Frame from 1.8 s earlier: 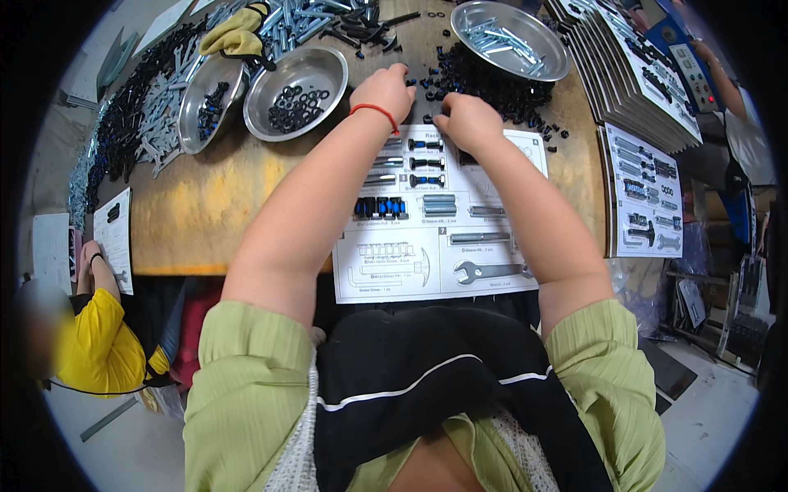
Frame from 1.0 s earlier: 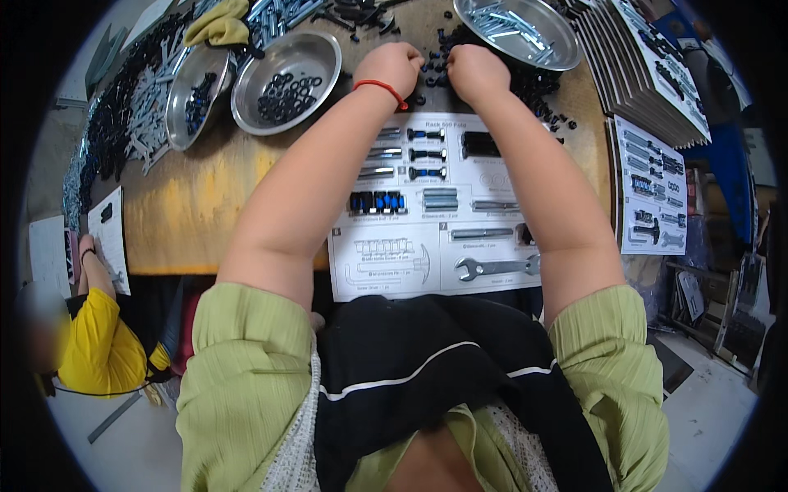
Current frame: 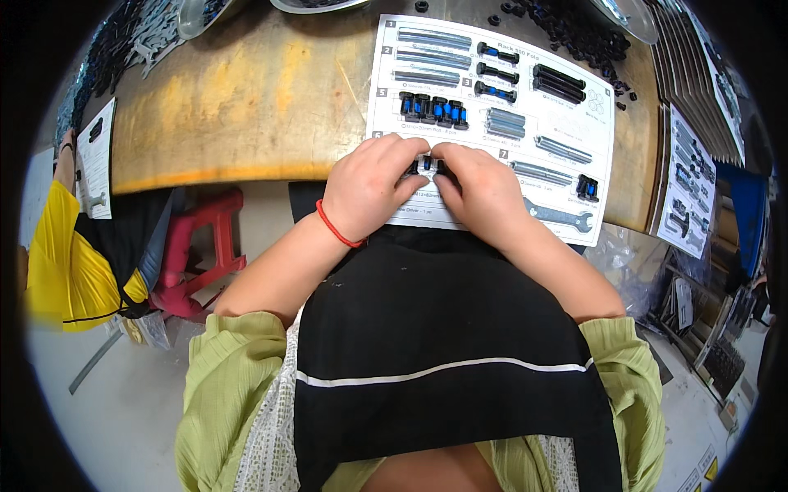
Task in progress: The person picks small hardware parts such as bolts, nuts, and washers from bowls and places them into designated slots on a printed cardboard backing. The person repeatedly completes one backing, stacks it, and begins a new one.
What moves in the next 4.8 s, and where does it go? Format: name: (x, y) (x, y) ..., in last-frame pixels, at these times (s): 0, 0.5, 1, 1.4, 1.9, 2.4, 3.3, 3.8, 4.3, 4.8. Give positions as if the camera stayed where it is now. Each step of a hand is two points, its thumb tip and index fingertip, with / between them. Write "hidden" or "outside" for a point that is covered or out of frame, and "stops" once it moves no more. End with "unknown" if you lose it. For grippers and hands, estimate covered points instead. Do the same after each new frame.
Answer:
left hand: (419, 180)/(423, 152) (399, 174)/(392, 124) outside outside outside (457, 99)/(456, 96) (446, 183)/(446, 171) (446, 163)/(444, 160) (448, 180)/(450, 167) (347, 108)/(337, 88)
right hand: (442, 178)/(436, 158) (457, 164)/(460, 131) (509, 2)/outside outside outside (499, 94)/(497, 92) (471, 183)/(475, 171) (468, 181)/(476, 175) (468, 182)/(476, 170) (480, 173)/(491, 159)

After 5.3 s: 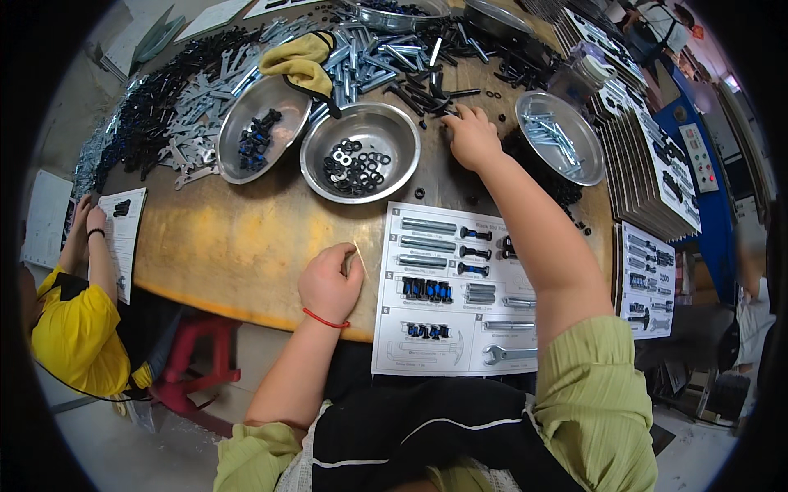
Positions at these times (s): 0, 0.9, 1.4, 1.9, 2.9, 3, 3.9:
black T-handle pin: hidden (441, 350) (434, 344) (423, 344) stops
left hand: (356, 260)/(353, 252) (405, 354)/(409, 338) (397, 350)/(395, 339) (359, 288)/(352, 281) (361, 284)/(357, 281) (361, 284)/(357, 282) (376, 340)/(383, 333)
right hand: (455, 135)/(448, 122) (467, 350)/(462, 340) (460, 354)/(462, 335) (557, 148)/(551, 134) (425, 356)/(433, 351) (416, 360)/(423, 357) (411, 359)/(419, 359)

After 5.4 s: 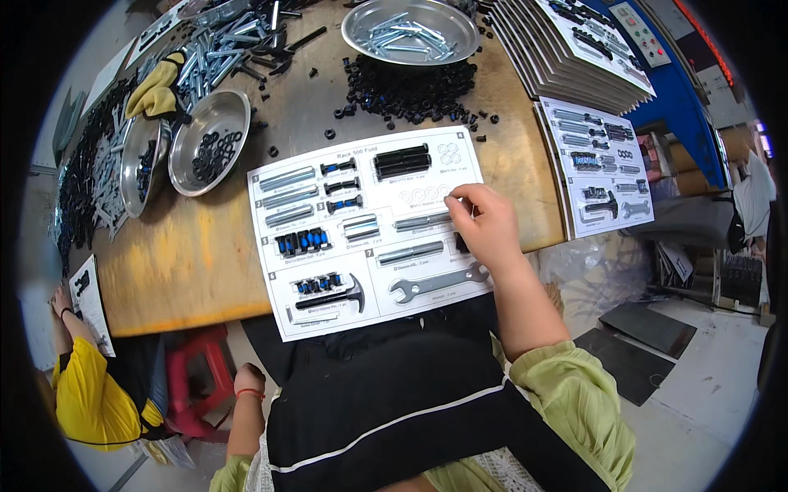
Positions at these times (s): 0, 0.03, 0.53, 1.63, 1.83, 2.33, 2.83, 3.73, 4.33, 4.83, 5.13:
bunch of black nuts: hidden hidden hidden hidden hidden (486, 98) (483, 96) (487, 114) (445, 151) stops
left hand: (258, 374)/(256, 373) (258, 376)/(257, 376) (219, 340)/(216, 342) (212, 290)/(210, 284) (212, 291)/(211, 286) (212, 292)/(211, 286) (212, 291)/(212, 285) (214, 285)/(213, 281) (216, 284)/(216, 279) (214, 172)/(209, 165) (228, 166)/(222, 153)
right hand: (450, 201)/(454, 196) (454, 197)/(458, 192) (488, 120)/(490, 110) (473, 74)/(474, 66) (482, 83)/(478, 74) (490, 96)/(482, 88) (492, 101)/(469, 84) (487, 125)/(490, 107) (454, 162)/(440, 144) (489, 166)/(488, 154) (502, 189)/(501, 183)

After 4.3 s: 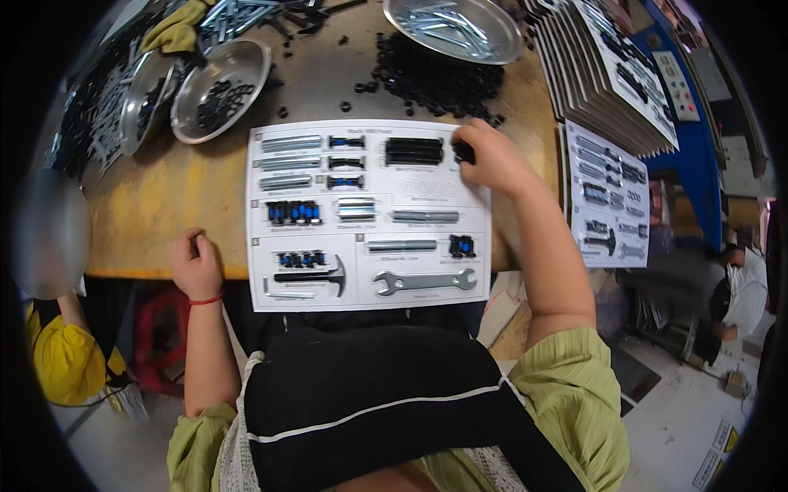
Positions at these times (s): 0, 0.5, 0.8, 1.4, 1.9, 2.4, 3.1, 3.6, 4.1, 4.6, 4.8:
three black washers: hidden hidden hidden (304, 83) (430, 190) (416, 189) (426, 190) stops
left hand: (199, 235)/(200, 230) (222, 120)/(218, 111) (238, 116)/(234, 101) (299, 85)/(299, 82) (420, 194)/(418, 184) (405, 197)/(396, 185) (394, 192)/(382, 177) (245, 105)/(234, 103) (346, 146)/(339, 149) (389, 234)/(386, 222) (336, 211)/(336, 198)
right hand: (468, 164)/(459, 143) (502, 177)/(504, 165) (509, 203)/(509, 197) (450, 155)/(452, 139) (439, 191)/(441, 183) (431, 196)/(434, 181) (441, 198)/(443, 186) (480, 194)/(486, 178) (444, 212)/(452, 183) (451, 206)/(455, 189) (452, 199)/(455, 186)

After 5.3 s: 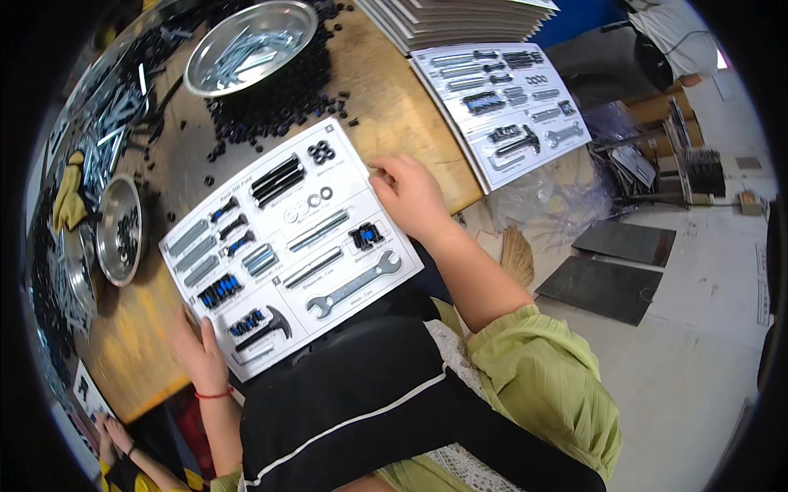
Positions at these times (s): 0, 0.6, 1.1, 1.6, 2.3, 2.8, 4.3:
white printed cardboard backing: (283, 251) (268, 249) (267, 251) (299, 238) (502, 135) (513, 106) (511, 70)
white printed cardboard backing: (91, 400) (91, 400) (91, 400) (91, 400) (91, 400) (91, 400) (124, 402)
left hand: (200, 321)/(180, 306) (159, 299)/(173, 289) (167, 294)/(182, 282) (169, 290)/(186, 273) (367, 133)/(387, 133) (436, 97)/(448, 98) (178, 369)/(175, 359)
right hand: (373, 185)/(372, 167) (368, 220)/(373, 194) (356, 219)/(358, 190) (407, 184)/(408, 155) (586, 113)/(583, 104) (585, 90)/(582, 83) (362, 69)/(359, 61)

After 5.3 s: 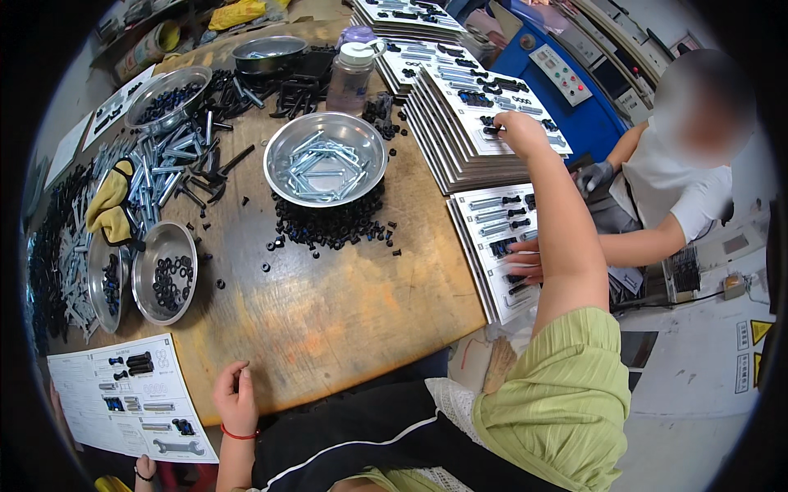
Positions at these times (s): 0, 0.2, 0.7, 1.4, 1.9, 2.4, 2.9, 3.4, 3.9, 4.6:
white printed cardboard backing: (139, 397) (139, 397) (139, 397) (136, 409) (146, 396) (153, 380) (138, 390) (159, 375) (206, 368) (256, 393)
left hand: (244, 372)/(244, 365) (244, 373)/(244, 366) (243, 375)/(244, 370) (171, 381)/(167, 372) (109, 400)/(103, 400) (102, 392)/(107, 401) (89, 389)/(93, 395) (106, 387)/(104, 378) (134, 381)/(131, 374) (154, 377)/(150, 370)
right hand: (502, 133)/(497, 128) (504, 135)/(498, 128) (503, 130)/(495, 128) (371, 32)/(358, 6) (320, 334)/(324, 328) (323, 337)/(330, 333) (314, 336)/(320, 333) (315, 337)/(324, 334) (319, 342)/(322, 335) (325, 390)/(327, 343)

